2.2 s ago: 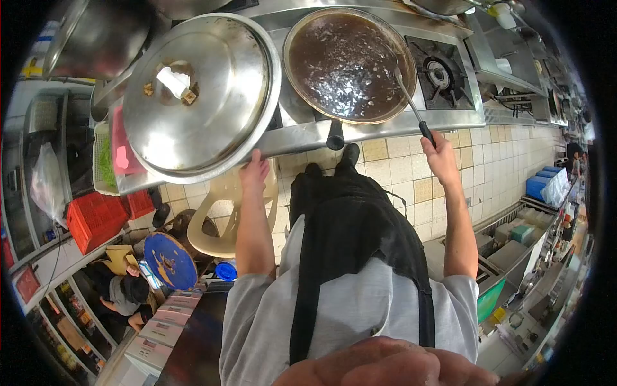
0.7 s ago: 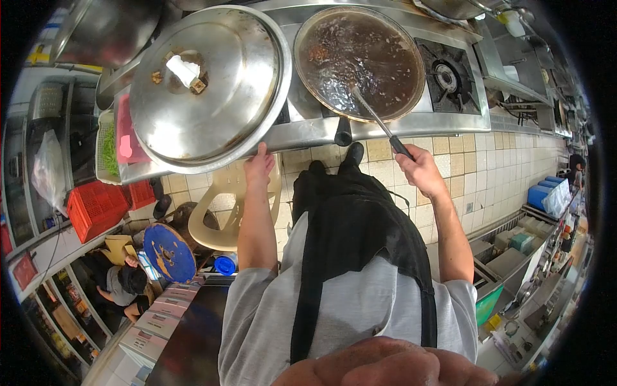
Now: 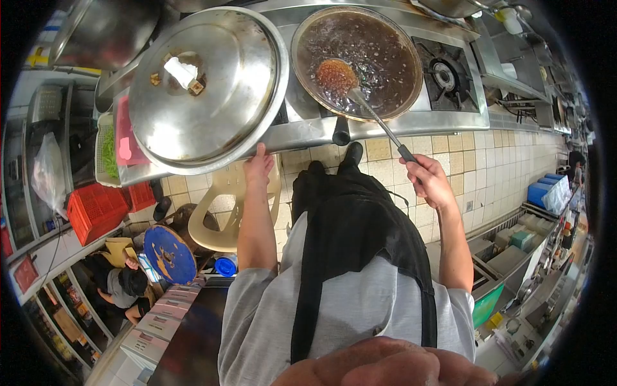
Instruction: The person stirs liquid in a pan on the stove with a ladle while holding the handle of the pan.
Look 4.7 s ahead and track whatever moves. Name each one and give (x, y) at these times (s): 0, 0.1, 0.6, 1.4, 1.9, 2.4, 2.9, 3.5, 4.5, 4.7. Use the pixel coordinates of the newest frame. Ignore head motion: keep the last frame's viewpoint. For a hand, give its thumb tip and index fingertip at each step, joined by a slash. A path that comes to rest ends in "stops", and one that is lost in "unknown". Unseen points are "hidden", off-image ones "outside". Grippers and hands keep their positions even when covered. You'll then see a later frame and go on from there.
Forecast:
metal ladle with black handle: (372, 113) (373, 111) (400, 95) (404, 80) (384, 74) (370, 78) (365, 96) (370, 110) (384, 95) (406, 86)
right hand: (408, 164)/(402, 162) (410, 164)/(403, 163) (424, 149)/(420, 151) (416, 114)/(418, 118) (401, 111)/(403, 110) (393, 119)/(394, 115) (393, 139)/(392, 134) (397, 155)/(392, 152) (413, 145)/(409, 142) (426, 137)/(423, 136)

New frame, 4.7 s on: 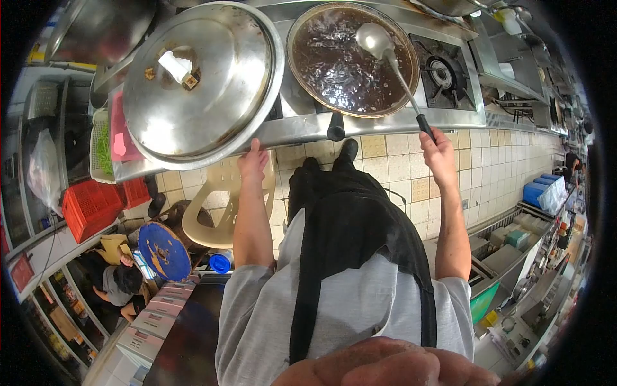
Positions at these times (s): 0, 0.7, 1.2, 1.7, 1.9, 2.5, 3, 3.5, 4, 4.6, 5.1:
metal ladle with black handle: (402, 82) (415, 101) (405, 108) (388, 116) (381, 115) (369, 112) (372, 108) (386, 94) (415, 76) (397, 78) (377, 79)
right hand: (421, 133)/(419, 132) (430, 143)/(431, 143) (424, 153)/(425, 153) (412, 160)/(412, 158) (410, 161)/(409, 161) (403, 159)/(399, 158) (408, 160)/(404, 159) (415, 149)/(412, 145) (425, 122)/(430, 117) (410, 117)/(413, 115) (396, 119)/(398, 117)

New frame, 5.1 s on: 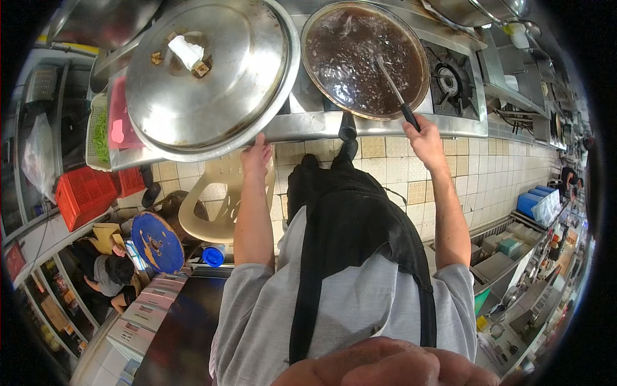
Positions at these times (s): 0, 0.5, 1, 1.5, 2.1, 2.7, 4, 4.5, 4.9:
metal ladle with black handle: (390, 82) (374, 86) (369, 96) (387, 90) (406, 86) (433, 98) (404, 124) (381, 111) (375, 104)
right hand: (406, 123)/(408, 122) (397, 130)/(397, 130) (399, 141)/(393, 139) unknown

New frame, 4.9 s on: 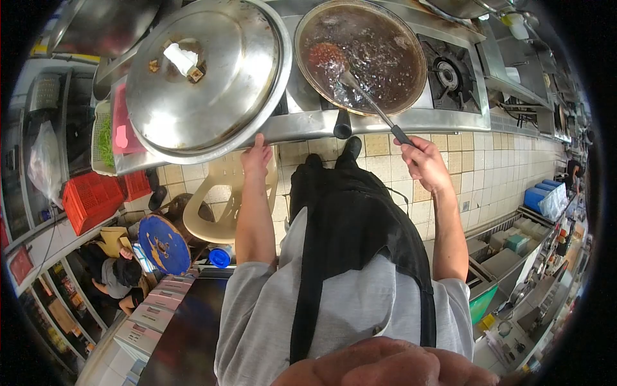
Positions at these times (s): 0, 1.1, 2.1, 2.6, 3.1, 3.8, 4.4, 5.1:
metal ladle with black handle: (369, 100) (400, 88) (374, 95) (404, 77) (392, 83) (372, 86) (369, 81) (424, 81)
right hand: (404, 147)/(397, 144) (417, 132)/(418, 132) (407, 142)/(399, 139) (421, 130)/(421, 124) (408, 125)/(408, 120) (399, 128)/(396, 130) (402, 127)/(395, 123) (436, 127)/(435, 123)

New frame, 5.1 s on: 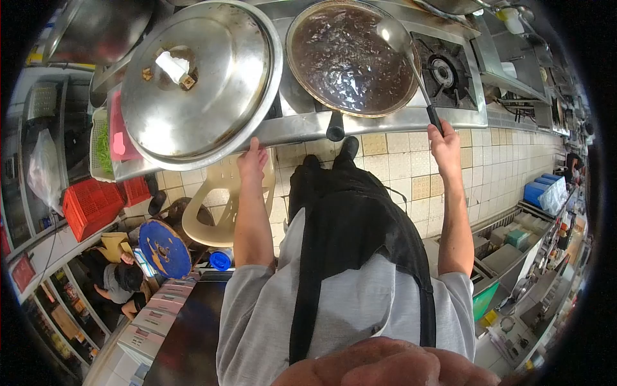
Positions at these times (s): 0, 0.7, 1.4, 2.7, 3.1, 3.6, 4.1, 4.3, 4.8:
metal ladle with black handle: (417, 79) (401, 94) (382, 106) (368, 102) (374, 98) (374, 102) (374, 108) (370, 109) (368, 109)
right hand: (430, 126)/(429, 121) (417, 139)/(418, 134) (405, 150)/(403, 144) (402, 155)/(395, 147) (406, 157)/(401, 150) (409, 155)/(401, 153) (411, 161)/(402, 160) (410, 163)/(402, 164) (408, 159)/(400, 162)

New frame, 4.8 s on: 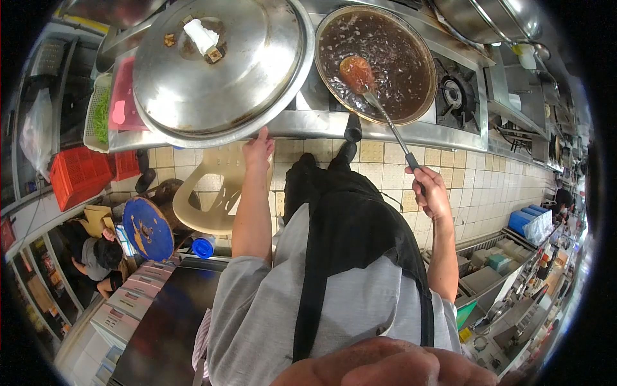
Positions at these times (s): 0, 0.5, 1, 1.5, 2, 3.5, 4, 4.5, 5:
metal ladle with black handle: (386, 117) (388, 120) (388, 115) (394, 111) (398, 110) (416, 109) (407, 91) (392, 90) (385, 85)
right hand: (417, 170)/(408, 172) (417, 166)/(407, 170) (417, 159)/(408, 163) (420, 153)/(410, 157) (420, 148)/(411, 153) (434, 144)/(427, 150) (417, 127)/(416, 138) (408, 126)/(405, 131) (408, 125)/(400, 126)

